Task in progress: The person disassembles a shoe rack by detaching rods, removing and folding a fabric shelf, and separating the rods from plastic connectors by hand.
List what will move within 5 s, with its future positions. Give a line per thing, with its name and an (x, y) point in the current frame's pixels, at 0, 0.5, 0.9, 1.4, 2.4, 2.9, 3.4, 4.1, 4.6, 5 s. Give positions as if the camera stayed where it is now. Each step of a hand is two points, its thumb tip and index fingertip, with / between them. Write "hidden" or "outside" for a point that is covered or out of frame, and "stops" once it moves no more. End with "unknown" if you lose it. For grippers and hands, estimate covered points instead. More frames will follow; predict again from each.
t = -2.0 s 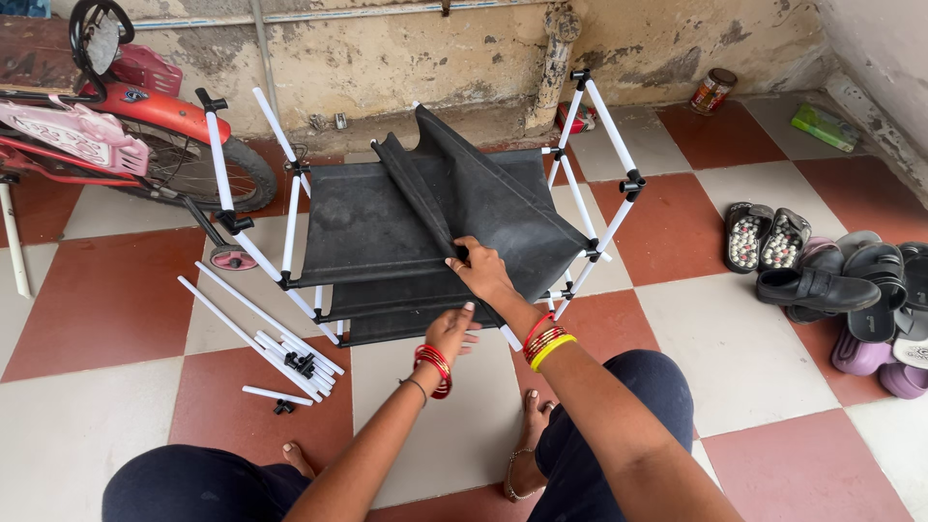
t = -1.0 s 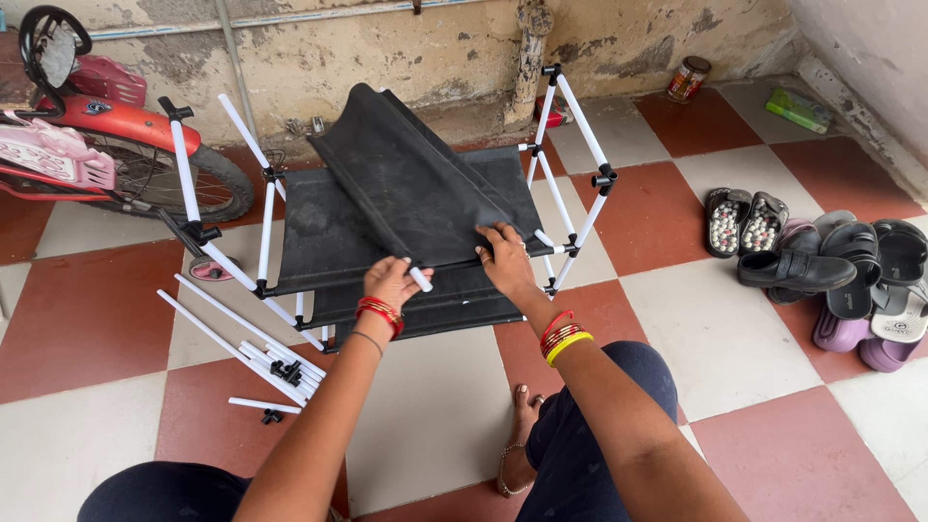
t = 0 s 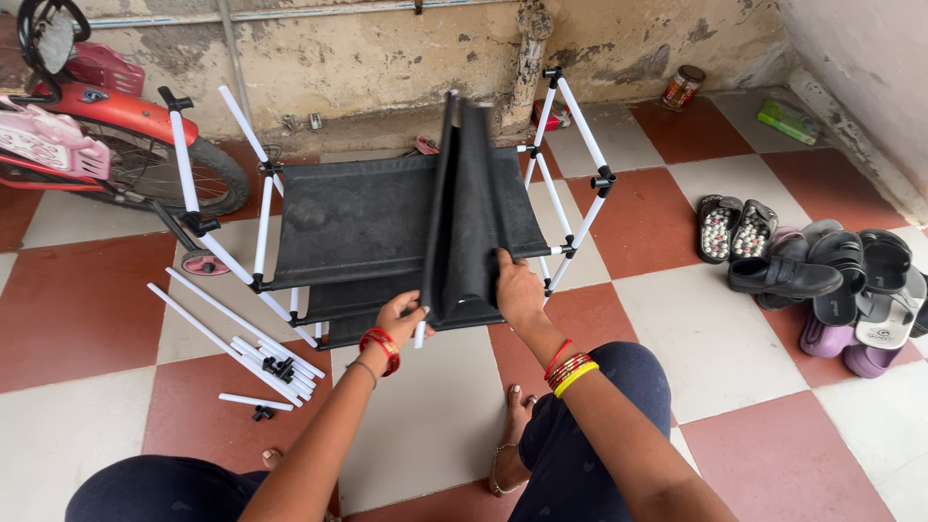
black fabric shelf sheet: (467, 210) (482, 207) (461, 222) (462, 228) (476, 211) stops
long white plastic rod: (420, 334) (427, 326) (400, 349) (400, 377) (386, 347) (388, 353) (386, 361) (389, 343) stops
left hand: (426, 308)/(420, 292) (435, 302)/(429, 287) (402, 326)/(397, 305) (410, 376)/(390, 327) (386, 366)/(381, 352) (392, 359)/(385, 356) (374, 384)/(370, 377) (389, 353)/(390, 348) (401, 351)/(395, 345) (391, 349)/(392, 344)
right hand: (508, 278)/(499, 248) (490, 273)/(486, 253) (409, 287)/(410, 287) (393, 321)/(407, 309) (402, 291)/(413, 288) (404, 293)/(413, 284) (409, 282)/(416, 276) (412, 277)/(415, 269) (410, 274)/(418, 275) (411, 266)/(421, 268)

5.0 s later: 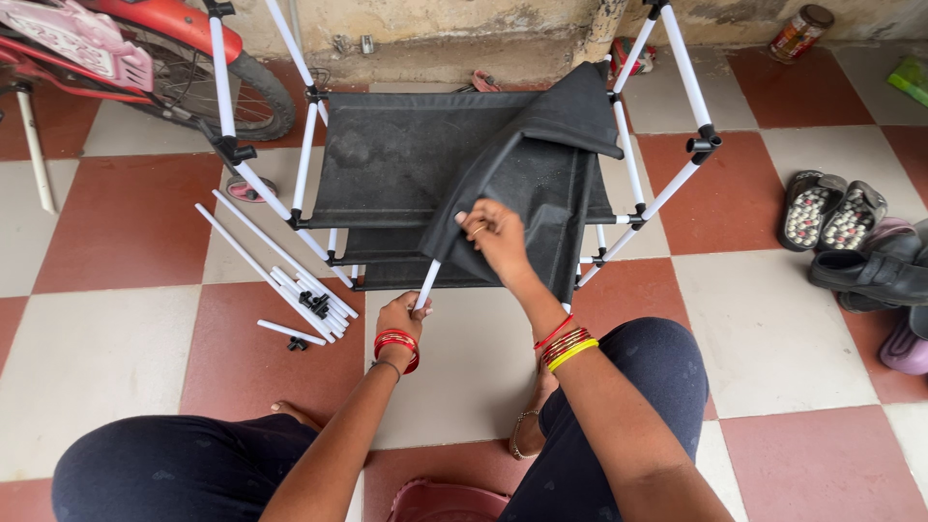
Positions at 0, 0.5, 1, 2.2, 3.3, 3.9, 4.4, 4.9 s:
long white plastic rod: (422, 297) (402, 291) (380, 271) (303, 279) (277, 281) (273, 271) (265, 263) (255, 281)
left hand: (426, 306)/(427, 302) (407, 298)/(409, 294) (382, 266)/(379, 254) (346, 327)/(360, 323) (318, 309)/(306, 307) (331, 347)/(326, 339) (332, 351)/(323, 337) (320, 329)/(320, 318)
right hand: (456, 224)/(466, 227) (461, 225)/(462, 223) (404, 344)/(402, 311) (324, 305)/(334, 301) (352, 339)/(348, 335) (343, 330)/(343, 325) (342, 329)/(345, 315) (324, 314)/(325, 305)

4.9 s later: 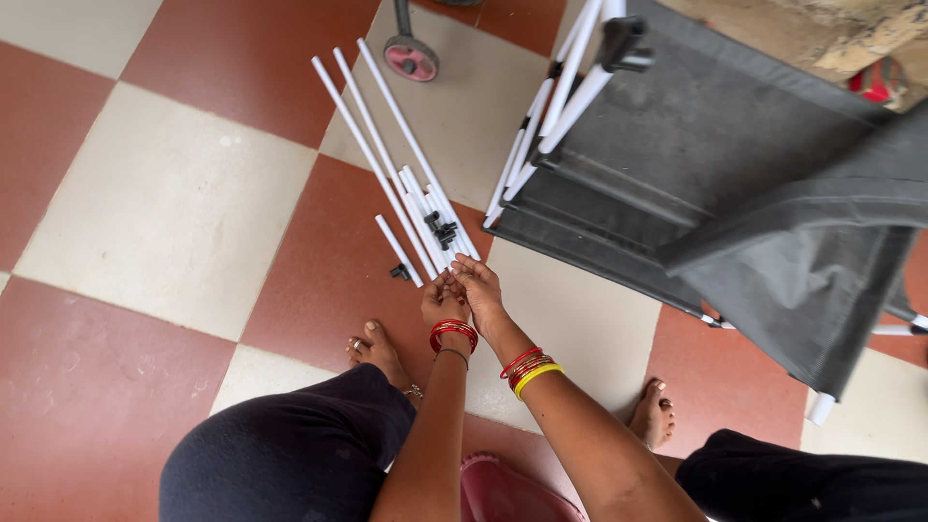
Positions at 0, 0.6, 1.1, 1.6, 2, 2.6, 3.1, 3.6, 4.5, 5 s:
black fabric shelf sheet: (812, 254) (812, 254) (812, 254) (812, 254) (809, 237) (769, 208) (772, 189) (817, 181) (865, 180) (839, 198)
long white plastic rod: (822, 409) (822, 409) (822, 409) (822, 409) (822, 409) (743, 379) (690, 375) (630, 354) (656, 354) (664, 373)
left hand: (445, 286)/(446, 272) (510, 262)/(510, 257) (609, 280)/(606, 276) (669, 321)/(661, 323) (741, 365)/(726, 374) (709, 351)/(706, 361) (641, 368)/(640, 372) (572, 369)/(569, 366) (596, 352)/(589, 347) (632, 340)/(624, 317)
right hand: (456, 272)/(456, 259) (533, 266)/(528, 246) (640, 299)/(639, 270) (782, 313)/(790, 284) (824, 315)/(856, 297) (762, 313)/(758, 290) (728, 295)/(719, 291) (723, 286)/(730, 292) (744, 285)/(749, 281) (740, 284)/(762, 264)

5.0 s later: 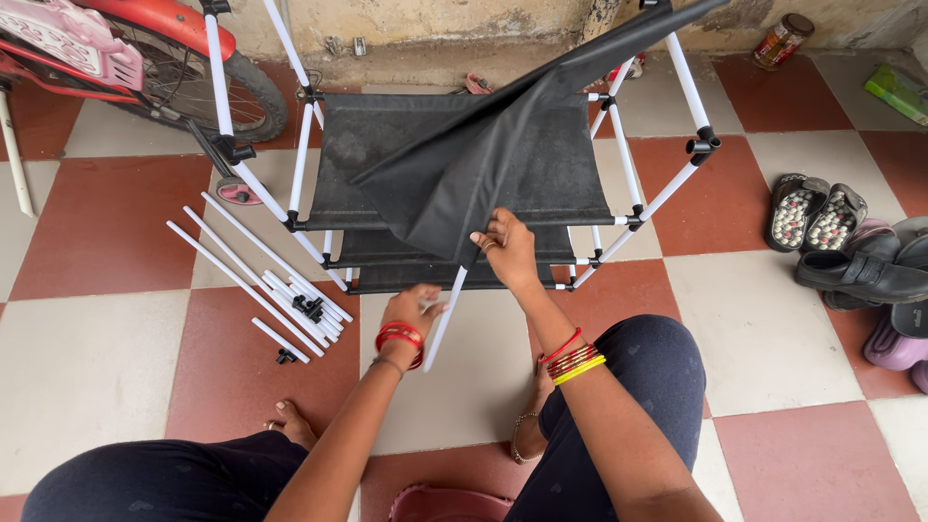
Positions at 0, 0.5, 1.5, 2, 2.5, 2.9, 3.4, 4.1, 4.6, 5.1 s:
black fabric shelf sheet: (486, 152) (496, 147) (510, 148) (528, 130) (523, 135) (533, 151) stops
long white plastic rod: (445, 316) (450, 285) (449, 282) (439, 292) (420, 287) (399, 271) (370, 262) (280, 259) (261, 313) (253, 284)
left hand: (446, 308)/(437, 294) (455, 293)/(449, 289) (459, 292)/(452, 279) (440, 306)/(436, 301) (423, 295)/(418, 289) (404, 272)/(396, 266) (361, 265)/(354, 256) (367, 335)/(367, 320) (335, 314)/(336, 310) (297, 306)/(296, 309)
right hand: (476, 233)/(487, 214) (469, 237)/(472, 225) (466, 228)/(470, 227) (482, 197)/(484, 194) (481, 218)/(497, 200) (427, 311)/(436, 291) (388, 333)/(385, 329) (318, 313)/(318, 306) (311, 302)/(303, 293) (349, 329)/(348, 332)

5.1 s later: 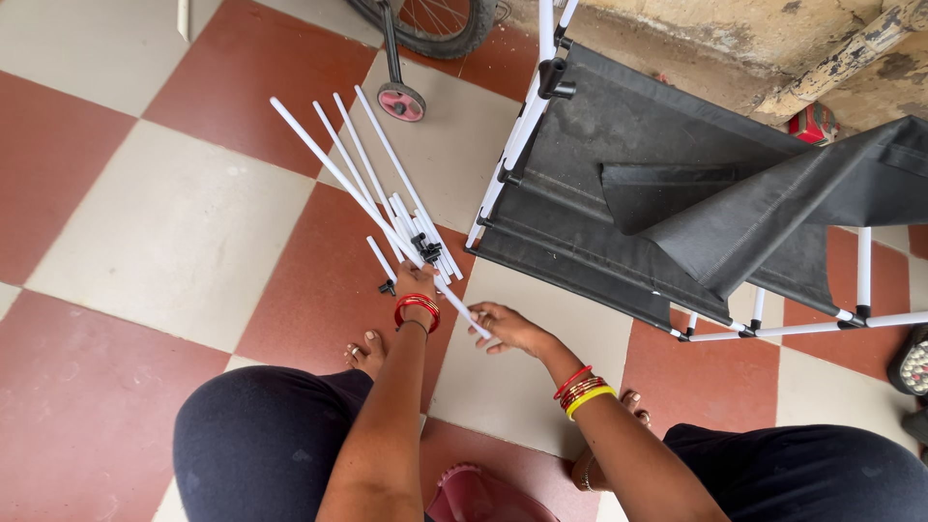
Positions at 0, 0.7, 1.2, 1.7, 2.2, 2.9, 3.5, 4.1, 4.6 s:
black fabric shelf sheet: (761, 203) (761, 203) (761, 203) (761, 203) (761, 203) (761, 203) (761, 203) (736, 174) (705, 164)
long white plastic rod: (381, 219) (389, 198) (376, 190) (367, 210) stops
left hand: (430, 265)/(426, 266) (421, 290)/(424, 279) (419, 300)/(419, 291) (416, 306)/(417, 297) (430, 277)/(437, 271) (500, 257)/(509, 259) (585, 271)/(581, 277) (623, 247)/(627, 231) (596, 228)/(590, 207)
right hand: (478, 312)/(471, 312) (437, 292)/(432, 290) (429, 296)/(427, 288) (427, 305)/(436, 290) (443, 282)/(444, 268) (525, 278)/(524, 257) (695, 286)/(721, 305) (703, 289)/(724, 280) (719, 278)/(713, 277)

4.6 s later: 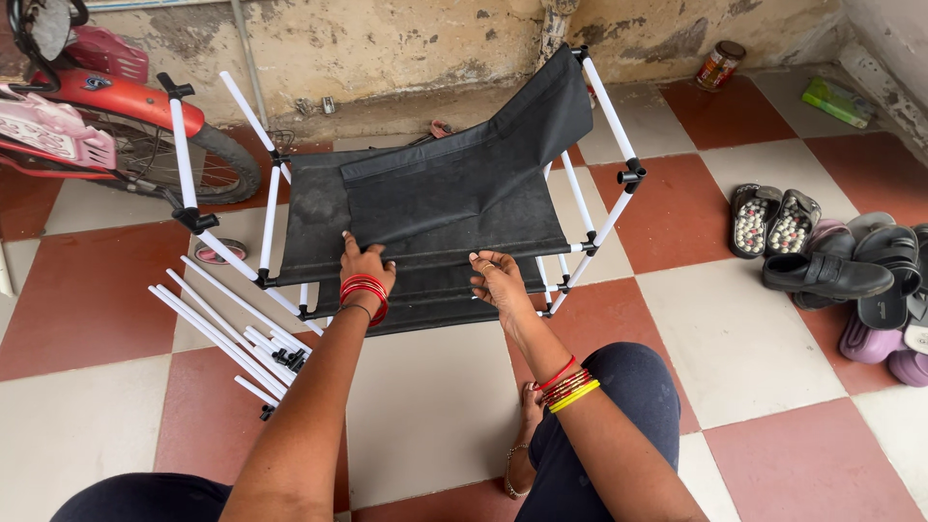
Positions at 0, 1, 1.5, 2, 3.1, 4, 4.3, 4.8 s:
black fabric shelf sheet: (471, 171) (440, 228) (427, 266) (414, 270) (451, 258) (437, 259) (419, 257) (412, 274)
left hand: (391, 264)/(382, 250) (407, 359)/(405, 337) (412, 339)/(415, 340) (380, 281)/(335, 264) (403, 304)/(406, 292) (355, 278)/(350, 278) (332, 281)/(332, 285) (320, 284)/(308, 272)
right hand: (472, 256)/(480, 257) (460, 254)/(479, 236) (460, 284)/(477, 244) (451, 310)/(453, 268) (474, 259)/(465, 253) (507, 246)/(503, 245) (490, 250)/(493, 246) (487, 268)/(507, 226)

